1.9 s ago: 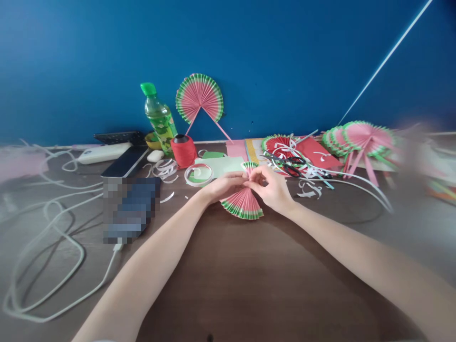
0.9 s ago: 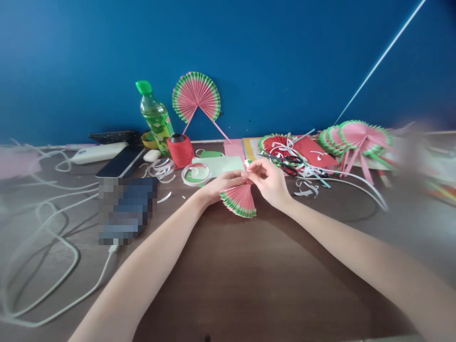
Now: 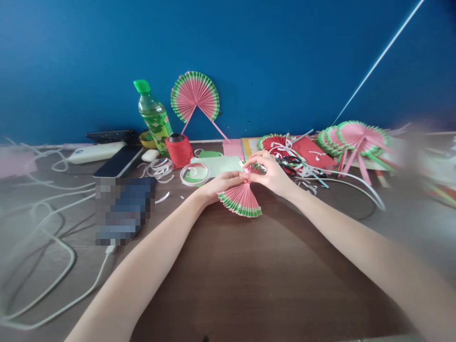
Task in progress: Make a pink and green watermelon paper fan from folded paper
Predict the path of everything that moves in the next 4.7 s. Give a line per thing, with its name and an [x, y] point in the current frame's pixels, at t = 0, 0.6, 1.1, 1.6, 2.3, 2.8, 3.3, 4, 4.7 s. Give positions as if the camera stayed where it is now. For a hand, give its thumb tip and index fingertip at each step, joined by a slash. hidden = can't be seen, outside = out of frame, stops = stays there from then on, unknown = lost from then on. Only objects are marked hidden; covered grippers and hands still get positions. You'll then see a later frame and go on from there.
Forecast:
left hand: [249, 178]/[251, 181] [250, 179]/[249, 183] [249, 182]/[248, 183] [249, 185]/[246, 183] [248, 178]/[241, 178] [251, 180]/[243, 179] stops
right hand: [243, 175]/[244, 170] [241, 178]/[244, 173] [244, 176]/[245, 174] [242, 177]/[245, 174] [246, 172]/[243, 176] [246, 174]/[248, 180] stops

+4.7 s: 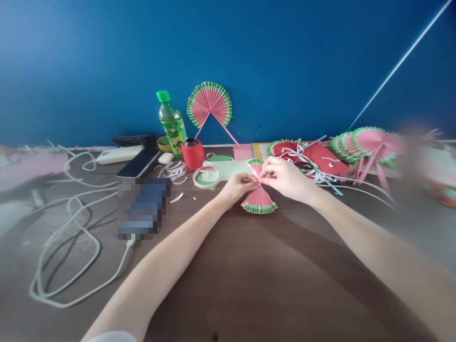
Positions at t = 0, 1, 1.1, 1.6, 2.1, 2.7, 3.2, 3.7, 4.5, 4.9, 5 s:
left hand: [266, 185]/[255, 185] [266, 188]/[256, 185] [265, 188]/[256, 186] [265, 187]/[255, 186] [260, 186]/[255, 186] [257, 184]/[253, 186] [256, 181]/[252, 183] [255, 180]/[252, 183] [255, 182]/[252, 183] stops
right hand: [260, 179]/[261, 183] [260, 179]/[261, 184] [260, 179]/[261, 184] [259, 178]/[261, 184] [259, 180]/[260, 185] [257, 181]/[258, 184] [259, 182]/[251, 180] [259, 182]/[253, 179] [260, 180]/[255, 180] stops

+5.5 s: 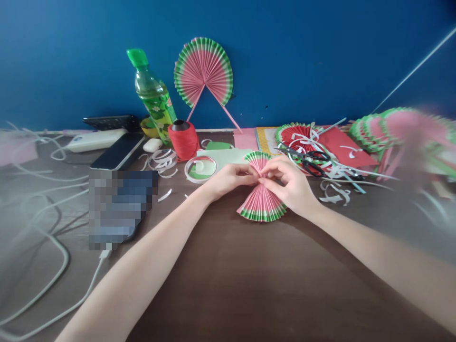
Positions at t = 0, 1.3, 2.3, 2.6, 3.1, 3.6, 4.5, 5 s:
pink and green pleated paper bundle: [261, 188] [259, 184] [260, 185] [262, 188] [275, 198] [277, 201] [276, 199] [283, 204]
left hand: [260, 181]/[258, 182] [258, 179]/[255, 178] [253, 176]/[253, 178] [257, 179]/[256, 179] [270, 190]/[269, 192] [271, 193]/[270, 194] [268, 192]/[270, 192] [273, 196]/[276, 200]
right hand: [261, 180]/[262, 177] [262, 178]/[261, 177] [266, 175]/[258, 175] [267, 172]/[265, 179] [277, 186]/[275, 193] [281, 194]/[276, 196] [276, 194]/[273, 194] [284, 199]/[280, 199]

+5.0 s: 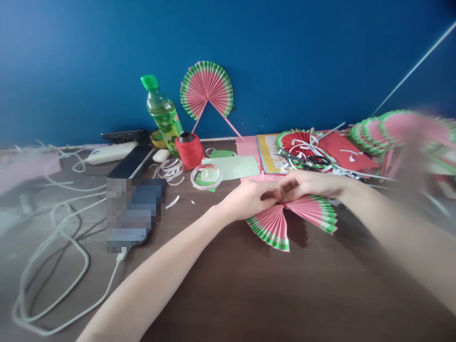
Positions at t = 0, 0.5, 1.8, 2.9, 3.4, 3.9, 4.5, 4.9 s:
pink and green pleated paper bundle: [285, 208] [284, 207] [269, 183] [262, 178] [262, 180] [263, 181] [266, 185] [266, 186]
left hand: [275, 201]/[278, 204] [274, 199]/[277, 203] [264, 175]/[260, 178] [258, 169]/[254, 175] [258, 172]/[254, 176] [259, 172]/[255, 178] [262, 177]/[257, 181] [263, 177]/[258, 182]
right hand: [286, 203]/[282, 203] [285, 202]/[283, 203] [274, 176]/[270, 179] [270, 175]/[269, 178] [272, 177]/[273, 181] [272, 177]/[272, 181] [267, 172]/[276, 185] [269, 179]/[275, 186]

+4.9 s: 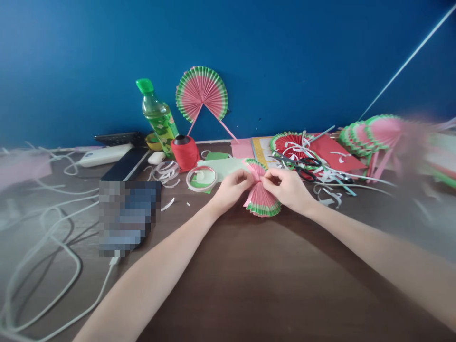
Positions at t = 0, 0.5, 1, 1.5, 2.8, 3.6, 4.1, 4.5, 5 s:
left hand: [256, 178]/[252, 184] [252, 181]/[250, 189] [255, 180]/[251, 187] [251, 182]/[248, 188] [249, 186]/[254, 185] [252, 182]/[247, 177] stops
right hand: [263, 180]/[269, 188] [261, 181]/[264, 188] [264, 178]/[264, 183] [263, 181]/[265, 186] [259, 182]/[258, 184] [257, 183]/[257, 184] stops

